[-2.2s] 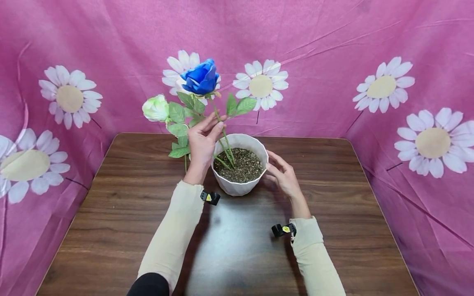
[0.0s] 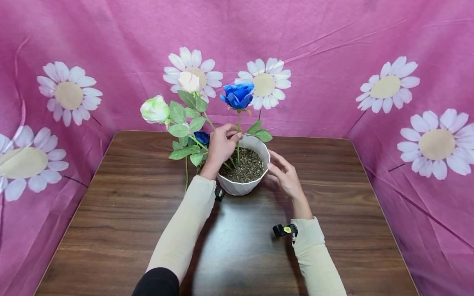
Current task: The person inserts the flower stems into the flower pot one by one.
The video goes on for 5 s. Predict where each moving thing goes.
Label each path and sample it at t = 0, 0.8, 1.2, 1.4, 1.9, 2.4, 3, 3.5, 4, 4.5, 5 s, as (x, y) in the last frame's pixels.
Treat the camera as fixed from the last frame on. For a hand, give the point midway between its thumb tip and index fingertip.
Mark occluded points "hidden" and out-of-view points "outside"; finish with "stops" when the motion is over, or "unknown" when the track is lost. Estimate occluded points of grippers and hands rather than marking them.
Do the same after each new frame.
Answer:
white rose with long stem: (187, 160) (187, 160) (187, 160) (187, 160) (187, 160) (187, 160) (187, 160) (184, 162) (178, 164) (169, 164) (154, 154)
left hand: (246, 131) (244, 137) (238, 142) (229, 143) (203, 146) (189, 155) (187, 167) (189, 169) (186, 169) (178, 167) (166, 156)

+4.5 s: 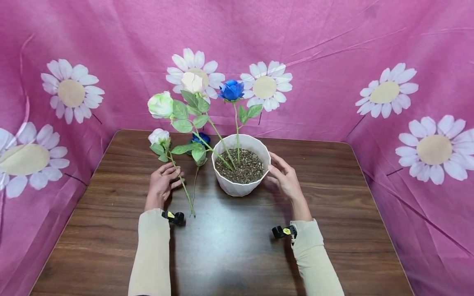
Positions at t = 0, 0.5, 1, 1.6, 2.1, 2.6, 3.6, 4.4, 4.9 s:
white rose with long stem: (173, 163) (160, 151) (144, 137) (136, 114) (147, 105) (163, 99) (210, 116) (232, 119) (239, 121)
left hand: (178, 167) (167, 155) (156, 143) (151, 125) (169, 118) (188, 118) (218, 136) (235, 136) (243, 140)

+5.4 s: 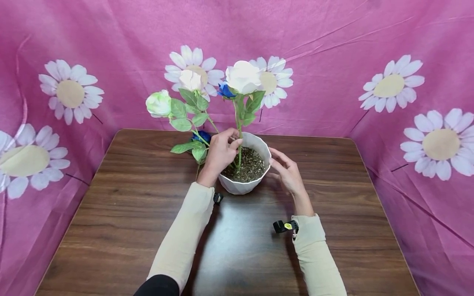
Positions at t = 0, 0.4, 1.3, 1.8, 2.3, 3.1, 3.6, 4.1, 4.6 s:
white rose with long stem: (240, 119) (244, 120) (256, 123) stops
dark blue rose with brown stem: (200, 160) (200, 160) (200, 160) (200, 160) (200, 160) (191, 163) (185, 164) (173, 157) (157, 147)
left hand: (246, 138) (249, 137) (225, 151) (197, 157) (200, 170) (201, 174) (198, 172) (188, 164) (170, 152)

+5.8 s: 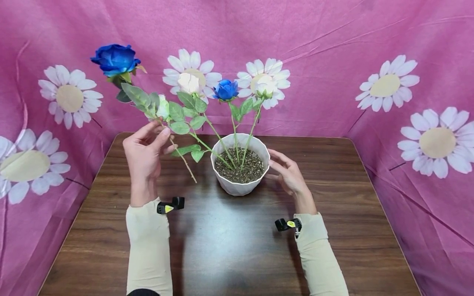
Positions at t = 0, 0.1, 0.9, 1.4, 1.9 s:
dark blue rose with brown stem: (150, 106) (156, 104) (212, 112) (233, 120) (234, 125)
left hand: (168, 123) (174, 121) (222, 129) (235, 138) (238, 144)

